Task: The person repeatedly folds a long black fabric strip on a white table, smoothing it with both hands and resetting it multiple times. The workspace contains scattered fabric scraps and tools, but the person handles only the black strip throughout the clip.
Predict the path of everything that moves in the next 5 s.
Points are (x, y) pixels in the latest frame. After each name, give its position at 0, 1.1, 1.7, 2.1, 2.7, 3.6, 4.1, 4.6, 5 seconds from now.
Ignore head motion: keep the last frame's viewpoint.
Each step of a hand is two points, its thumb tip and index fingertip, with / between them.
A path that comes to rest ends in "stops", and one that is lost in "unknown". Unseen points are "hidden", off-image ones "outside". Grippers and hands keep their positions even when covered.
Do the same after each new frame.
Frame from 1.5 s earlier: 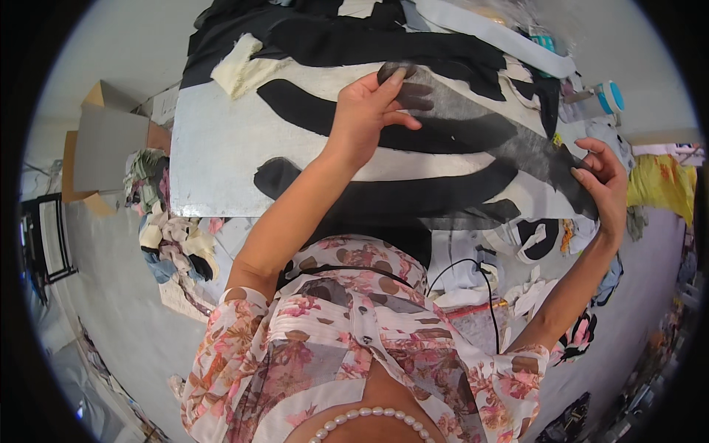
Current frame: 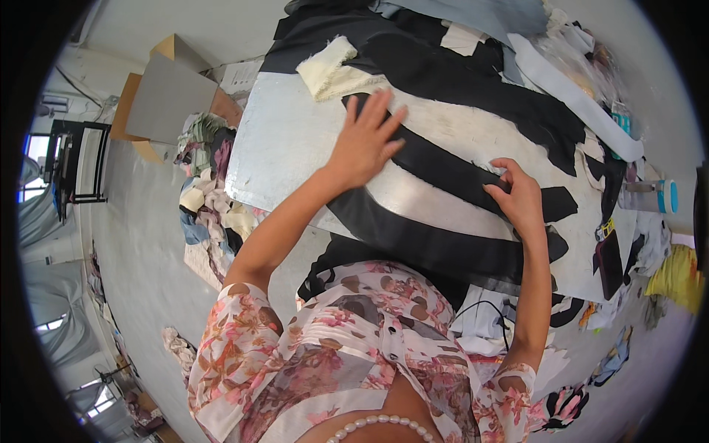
solid black curved fabric strip: (465, 84) (465, 84) (465, 84) (465, 84) (500, 100) (515, 102) (532, 95) (513, 50) (433, 30)
left hand: (401, 148)/(408, 113) (483, 245)/(510, 197) (479, 247)/(508, 201) (480, 247)/(508, 203) (471, 211)/(481, 185) (427, 46)/(426, 51) (486, 36)/(481, 39) outside unknown
right hand: (488, 189)/(496, 166) (524, 198)/(532, 175) (555, 203)/(567, 185) (570, 191)/(575, 190) (428, 78)/(433, 73) (423, 33)/(419, 22) (568, 126)/(569, 120) (545, 43)/(541, 51) (502, 8)/outside

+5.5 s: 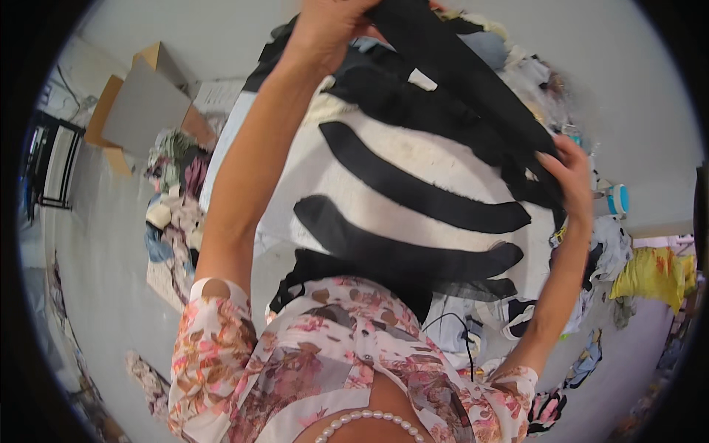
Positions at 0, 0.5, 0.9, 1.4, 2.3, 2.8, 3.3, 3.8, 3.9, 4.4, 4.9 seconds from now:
solid black curved fabric strip: (487, 94) (408, 207) (413, 199) (413, 196) (417, 200) (420, 202) (402, 187) (407, 192) (406, 192) (409, 192) (411, 186)
left hand: outside (337, 142)/(335, 144) (338, 125)/(333, 127) (339, 129)/(333, 116) (384, 212)/(391, 166) (401, 233)/(418, 188) (435, 244)/(457, 202) (457, 258)/(479, 215) stops
right hand: (536, 158)/(537, 150) (454, 247)/(467, 238) (450, 230)/(463, 220) (450, 223)/(462, 214) (464, 213)/(472, 201) (463, 214)/(473, 199) (479, 214)/(490, 200) (498, 222)/(507, 208) (501, 222)/(509, 208) (512, 215)/(525, 205) (472, 253)/(488, 256)

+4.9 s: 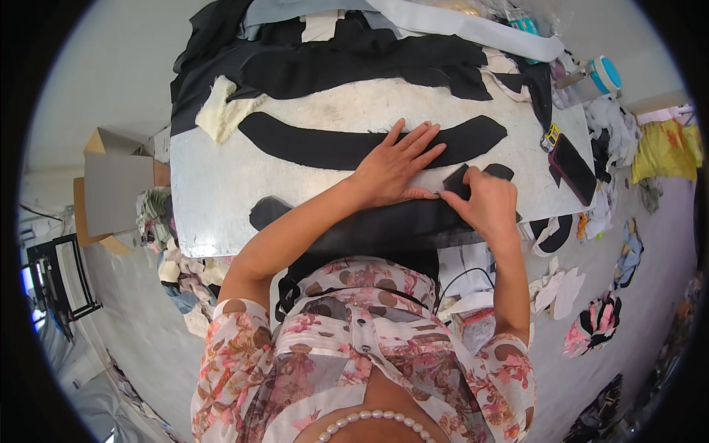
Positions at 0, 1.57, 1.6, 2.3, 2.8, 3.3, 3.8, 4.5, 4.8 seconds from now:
sheer black curved fabric strip: (382, 227) (368, 225) (370, 224) (360, 216) (407, 160) (363, 163) (366, 149) stops
left hand: (432, 199)/(440, 145) (293, 208)/(275, 182) (293, 208)/(274, 182) (290, 191)/(297, 182) (309, 117)/(320, 115) (275, 127)/(272, 140) (262, 124)/(256, 129) (326, 149)/(319, 115) (348, 169)/(339, 125)
right hand: (451, 189)/(471, 185) (321, 195)/(322, 193) (324, 191)/(325, 189) (320, 204)/(311, 171) (494, 194)/(485, 164) (454, 177)/(449, 154) (427, 158)/(425, 135) (425, 151)/(425, 125) (436, 146)/(436, 119)

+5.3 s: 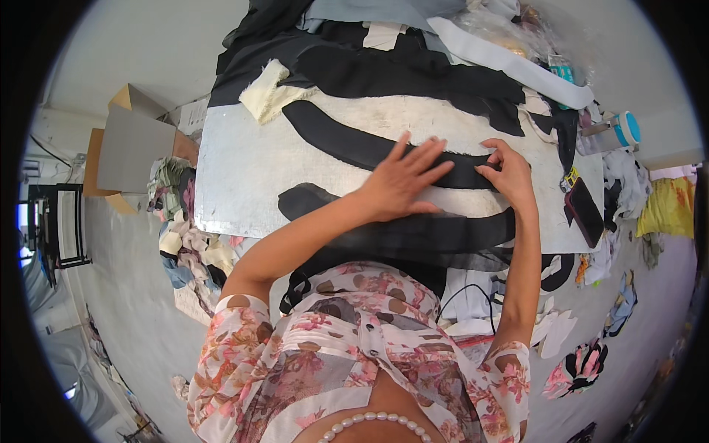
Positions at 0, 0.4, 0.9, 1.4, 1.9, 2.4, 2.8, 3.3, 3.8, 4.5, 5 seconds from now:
sheer black curved fabric strip: (383, 154) (393, 156) (399, 158) (384, 156) (394, 153) (392, 159) (374, 153) (368, 153) (371, 152) (371, 156) (396, 162)
left hand: (433, 210)/(443, 161) (456, 218)/(469, 168) (463, 225)/(477, 174) (464, 221)/(477, 172) (348, 165)/(344, 118) (335, 156)/(329, 116) (313, 130)/(306, 106) (300, 119)/(294, 112) (309, 115)/(302, 114) (320, 120)/(311, 100) (355, 186)/(368, 155)
right hand: (482, 171)/(486, 146) (500, 170)/(508, 148) (511, 166)/(520, 148) (499, 151)/(500, 150) (504, 149)/(505, 149) (510, 150)/(512, 149) (391, 163)/(391, 157) (388, 161)/(394, 161) (387, 161)/(394, 163) (395, 164)/(396, 155) (459, 171)/(468, 164)

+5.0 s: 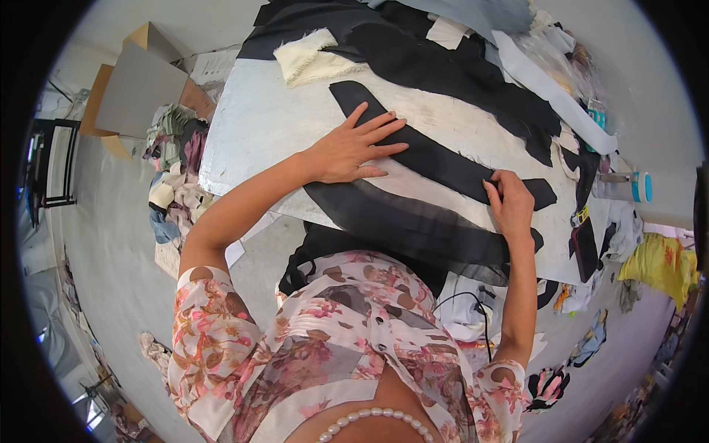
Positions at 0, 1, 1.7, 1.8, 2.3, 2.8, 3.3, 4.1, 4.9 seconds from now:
solid black curved fabric strip: (454, 73) (461, 71) (461, 75) (465, 74) (504, 103) (526, 137) (421, 194) (430, 165) (424, 160)
left hand: (385, 175)/(403, 146) (326, 131)/(332, 121) (392, 99)/(406, 99) (447, 94)/(467, 113) (455, 33)/(466, 35) (456, 53)/(455, 52) (353, 117)/(352, 118) (346, 94)/(338, 97) (367, 143)/(374, 106)
right hand: (487, 183)/(497, 180) (500, 68)/(505, 69) (527, 47)/(524, 27) (527, 47)/(522, 25) (523, 123)/(525, 82) (565, 189)/(572, 188) (482, 238)/(487, 233) (474, 189)/(480, 187) (478, 177)/(487, 175)

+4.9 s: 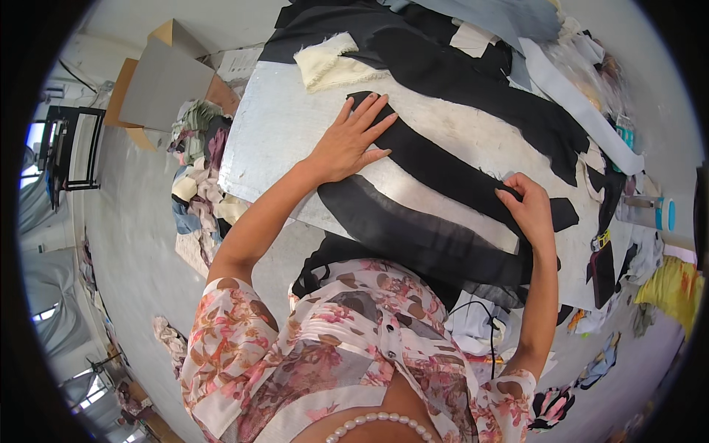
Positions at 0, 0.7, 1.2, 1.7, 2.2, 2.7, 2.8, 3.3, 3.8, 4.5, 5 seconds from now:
solid black curved fabric strip: (445, 172) (458, 180) (467, 186) (443, 167) (448, 173) (443, 171) (443, 173) (453, 174) (441, 165) stops
left hand: (387, 152)/(396, 114) (421, 204)/(440, 157) (453, 229)/(480, 183) (475, 246)/(503, 199) (494, 257)/(526, 214) (493, 254)/(525, 209) (494, 256)/(525, 211) (419, 209)/(439, 158) (380, 153)/(392, 105) (362, 204)/(362, 161) unknown
right hand: (499, 193)/(508, 191) (503, 195)/(514, 188) (521, 206)/(533, 192) (538, 210)/(548, 196) (559, 216)/(569, 201) (567, 204)/(580, 196) (570, 203)/(580, 199) (492, 203)/(497, 194) (492, 205)/(496, 192) (398, 204)/(402, 197) (411, 195)/(413, 190)

